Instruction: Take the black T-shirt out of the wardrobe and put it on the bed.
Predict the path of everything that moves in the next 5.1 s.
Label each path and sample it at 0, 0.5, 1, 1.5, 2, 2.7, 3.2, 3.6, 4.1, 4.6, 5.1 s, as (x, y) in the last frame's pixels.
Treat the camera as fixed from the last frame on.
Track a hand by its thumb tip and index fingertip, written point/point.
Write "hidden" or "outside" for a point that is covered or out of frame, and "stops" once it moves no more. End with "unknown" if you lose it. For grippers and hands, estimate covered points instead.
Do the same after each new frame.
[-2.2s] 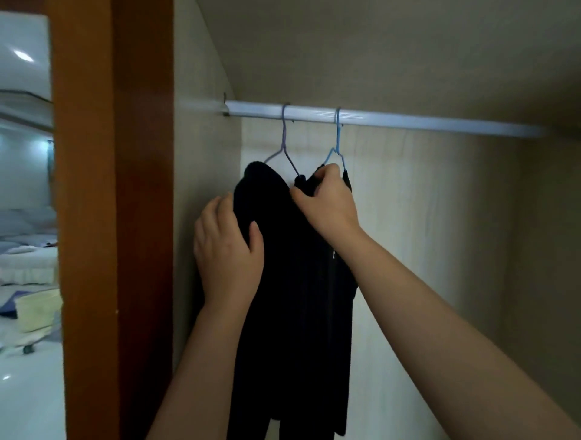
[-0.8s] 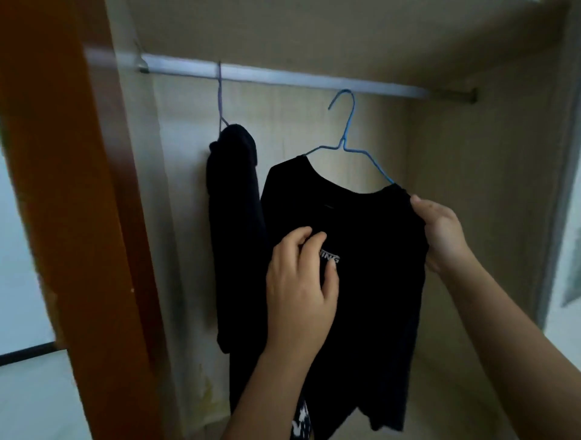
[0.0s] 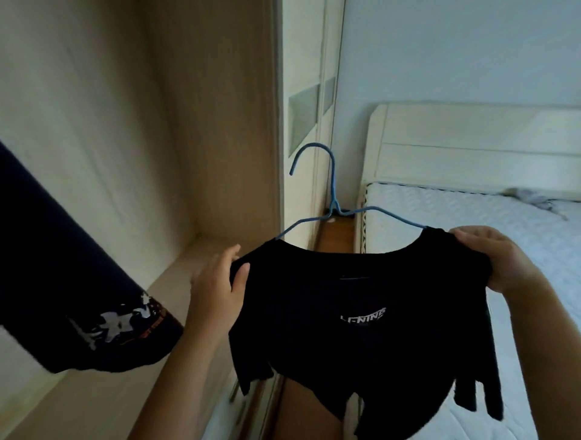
black T-shirt on blue hanger: (363, 331) (361, 403) outside hidden hidden outside outside outside outside outside outside
left hand: (246, 263)/(242, 248) (305, 321)/(304, 329) outside unknown
right hand: (461, 235)/(462, 252) (523, 365)/(535, 399) unknown

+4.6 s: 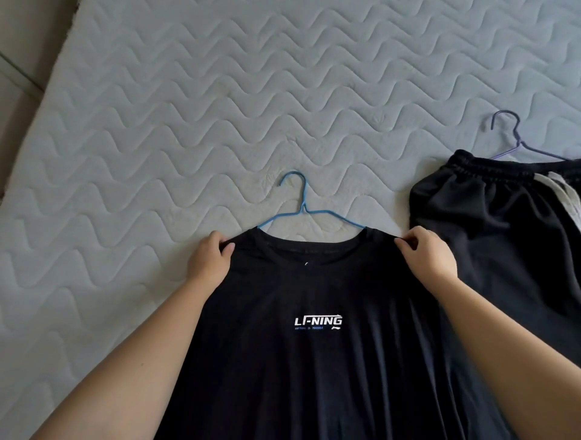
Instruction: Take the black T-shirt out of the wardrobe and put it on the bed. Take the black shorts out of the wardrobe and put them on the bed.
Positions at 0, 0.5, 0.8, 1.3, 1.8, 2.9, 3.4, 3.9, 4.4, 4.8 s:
black T-shirt on blue hanger: (313, 363) outside stops
left hand: (231, 243)/(224, 245) outside/(194, 425) outside outside unknown
right hand: (399, 237)/(405, 238) (484, 419)/(484, 389) outside outside unknown

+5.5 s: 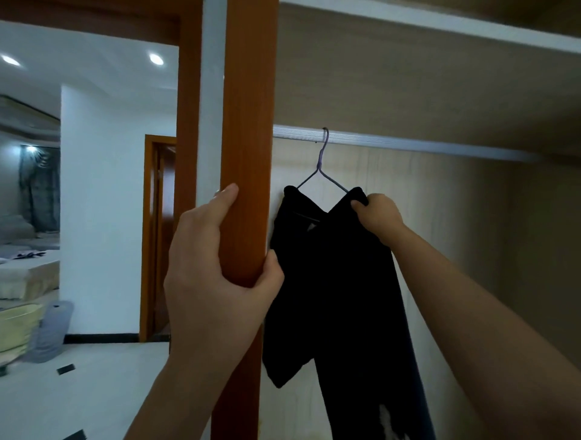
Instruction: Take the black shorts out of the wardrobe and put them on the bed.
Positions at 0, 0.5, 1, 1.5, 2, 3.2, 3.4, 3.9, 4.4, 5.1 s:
black printed shorts on purple hanger: (345, 304) (348, 306) (401, 428) outside hidden hidden hidden hidden hidden hidden
left hand: (278, 248)/(234, 180) (278, 255)/(235, 180) (278, 254)/(239, 196) outside unknown
right hand: (354, 200)/(362, 216) (377, 173)/(381, 191) (457, 276)/(461, 296) unknown

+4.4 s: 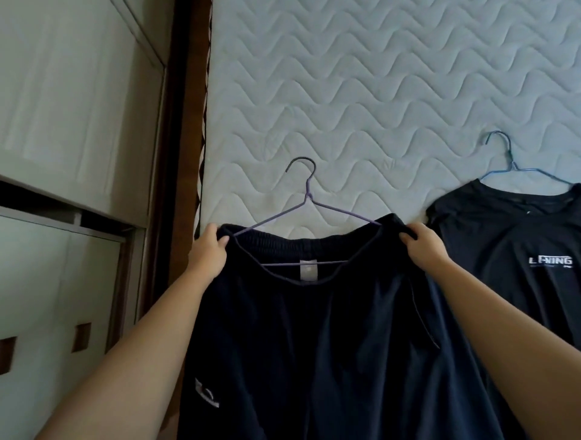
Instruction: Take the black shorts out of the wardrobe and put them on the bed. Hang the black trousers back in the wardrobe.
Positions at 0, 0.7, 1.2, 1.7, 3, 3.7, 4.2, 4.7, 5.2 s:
black printed shorts on purple hanger: (322, 349) (319, 345) (344, 374) stops
left hand: (224, 235)/(221, 234) (229, 238)/(223, 233) (226, 409)/(228, 392) outside outside outside outside outside outside
right hand: (401, 234)/(401, 231) (396, 235)/(399, 231) (475, 400)/(470, 372) outside unknown

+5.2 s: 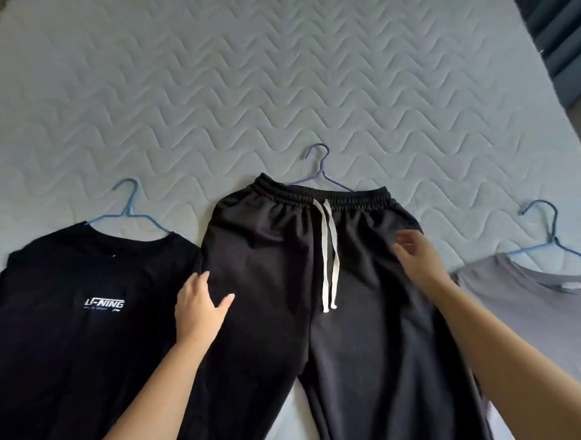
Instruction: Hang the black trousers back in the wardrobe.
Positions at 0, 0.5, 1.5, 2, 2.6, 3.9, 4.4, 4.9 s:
black drawstring trousers on purple hanger: (313, 327) (317, 310) (349, 407) outside outside hidden hidden hidden
left hand: (230, 294)/(203, 272) (233, 299)/(205, 271) (233, 313)/(219, 277) outside unknown
right hand: (392, 247)/(395, 236) (377, 218)/(404, 207) outside outside unknown

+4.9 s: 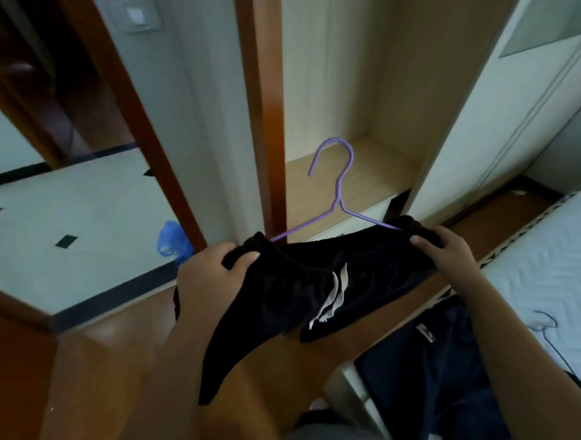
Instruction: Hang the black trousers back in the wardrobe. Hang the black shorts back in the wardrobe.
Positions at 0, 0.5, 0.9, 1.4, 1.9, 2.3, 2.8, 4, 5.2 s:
black drawstring trousers on purple hanger: (304, 290) (409, 198) (412, 139) (396, 127) (397, 106) (440, 41) outside outside (389, 83)
left hand: (252, 246)/(245, 252) (384, 140)/(373, 143) (395, 68)/(383, 68) (375, 50)/(363, 51) (372, 14)/(361, 16) outside outside outside (345, 213)/(349, 214)
right hand: (407, 235)/(412, 240) (519, 183)/(523, 191) (519, 113)/(520, 126) (497, 86)/(502, 98) (502, 45)/(504, 66) outside outside outside (434, 302)/(444, 308)

